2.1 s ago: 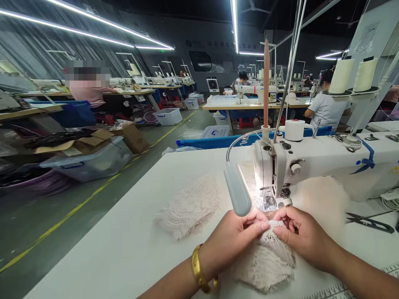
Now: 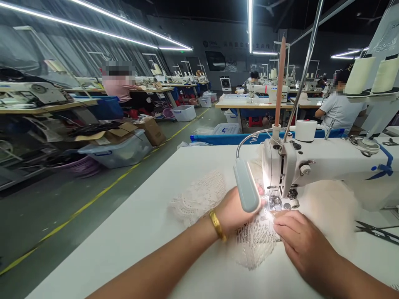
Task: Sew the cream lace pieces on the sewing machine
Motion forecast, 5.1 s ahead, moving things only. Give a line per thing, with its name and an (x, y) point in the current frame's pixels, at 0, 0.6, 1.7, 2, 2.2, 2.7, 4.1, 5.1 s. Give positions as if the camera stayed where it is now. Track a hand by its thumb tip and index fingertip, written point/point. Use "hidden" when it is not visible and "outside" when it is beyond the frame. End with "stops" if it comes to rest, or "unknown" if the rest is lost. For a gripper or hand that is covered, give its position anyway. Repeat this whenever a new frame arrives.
cream lace piece: (256, 235) (258, 236) (266, 228) (266, 227) (266, 227) (265, 225) (266, 216) (266, 203)
left hand: (264, 198)/(259, 200) (265, 204)/(263, 210) (272, 226)/(269, 213) (270, 226)/(270, 212) (270, 225)/(270, 211) (269, 222)/(269, 211) (267, 216)/(267, 225) (265, 207)/(267, 216)
right hand: (290, 237)/(272, 237) (292, 237)/(272, 234) (294, 236)/(273, 234) (292, 236)/(275, 237) (291, 233)/(276, 237) (291, 234)/(272, 231) (286, 226)/(273, 219) (287, 216)/(277, 203)

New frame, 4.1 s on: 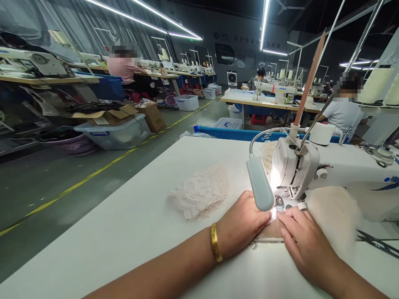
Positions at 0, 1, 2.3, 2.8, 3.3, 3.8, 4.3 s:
cream lace piece: (270, 216) (271, 202) (258, 193) (258, 193) (258, 193) hidden hidden
cream lace piece: (201, 191) (201, 191) (201, 191) (200, 197) (206, 205) (264, 267) (264, 264)
left hand: (270, 216)/(268, 225) (268, 207)/(269, 215) (184, 182)/(187, 185) (187, 181)/(192, 186) (214, 192)/(215, 197) (248, 250)/(248, 248) (253, 233)/(252, 246)
right hand: (288, 228)/(275, 219) (290, 218)/(281, 203) unknown

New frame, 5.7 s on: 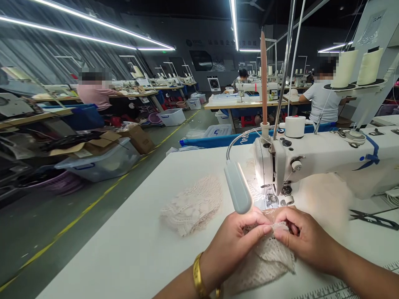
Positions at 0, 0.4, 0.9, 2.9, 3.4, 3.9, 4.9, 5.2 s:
cream lace piece: (264, 257) (263, 255) (264, 254) (258, 236) (261, 233) (264, 234) (266, 232) (264, 229)
left hand: (270, 226)/(274, 236) (268, 224)/(270, 232) (270, 224)/(271, 233) (257, 211)/(257, 214) (255, 215)/(261, 224) (262, 223)/(260, 228) (267, 224)/(266, 218) (265, 221)/(265, 209)
right hand: (274, 231)/(280, 236) (277, 226)/(280, 229) (275, 226)/(283, 227) (291, 231)/(270, 233) (293, 232)/(270, 233) (291, 232)/(269, 231) (290, 230)/(270, 230) (293, 229)/(275, 231)

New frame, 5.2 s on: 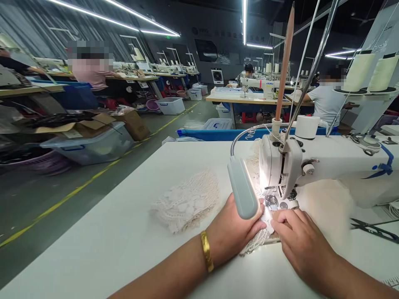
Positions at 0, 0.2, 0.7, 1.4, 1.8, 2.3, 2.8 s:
cream lace piece: (261, 232) (261, 231) (261, 228) (265, 220) (266, 218) (265, 216) (264, 214)
left hand: (263, 223)/(264, 211) (264, 222)/(264, 210) (264, 220)/(264, 214) (260, 219)/(261, 230) (261, 221)/(261, 237) (264, 219)/(259, 235) (262, 217)/(264, 227)
right hand: (292, 235)/(274, 235) (291, 233)/(274, 235) (290, 234)/(274, 237) (287, 233)/(274, 237) (285, 235)/(270, 241) (282, 230)/(274, 240) (279, 229)/(268, 226)

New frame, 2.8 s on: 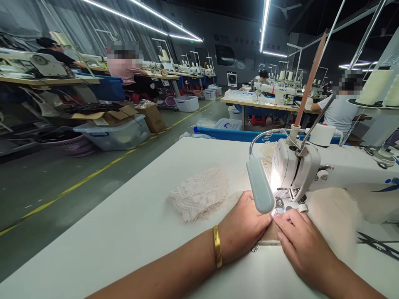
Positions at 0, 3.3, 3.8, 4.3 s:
cream lace piece: (272, 213) (256, 196) stops
cream lace piece: (199, 194) (201, 200) (191, 206) (264, 271)
left hand: (269, 217)/(270, 227) (192, 203)/(189, 205) (196, 193)/(196, 199) (275, 243)/(273, 241)

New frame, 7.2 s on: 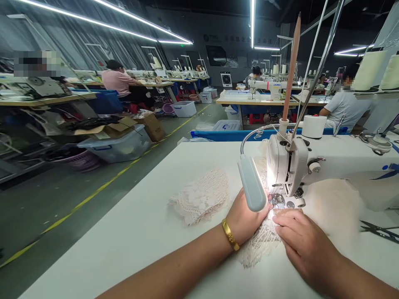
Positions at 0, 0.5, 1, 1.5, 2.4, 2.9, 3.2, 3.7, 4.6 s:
cream lace piece: (259, 236) (265, 236) (268, 228) (268, 225) (270, 217) (273, 213) (272, 213) (269, 214) (272, 210)
left hand: (269, 203)/(267, 208) (266, 215)/(272, 220) (275, 218)/(272, 213) (271, 215)/(273, 208) (267, 217)/(269, 225) (269, 215)/(267, 227) (269, 215)/(270, 225) (268, 213)/(270, 216) (269, 212)/(273, 219)
right hand: (290, 237)/(273, 241) (289, 236)/(274, 238) (289, 230)/(277, 233) (289, 230)/(281, 238) (285, 229)/(275, 228) (286, 222)/(275, 214) (287, 223)/(274, 218) (287, 223)/(273, 214) (286, 222)/(274, 218)

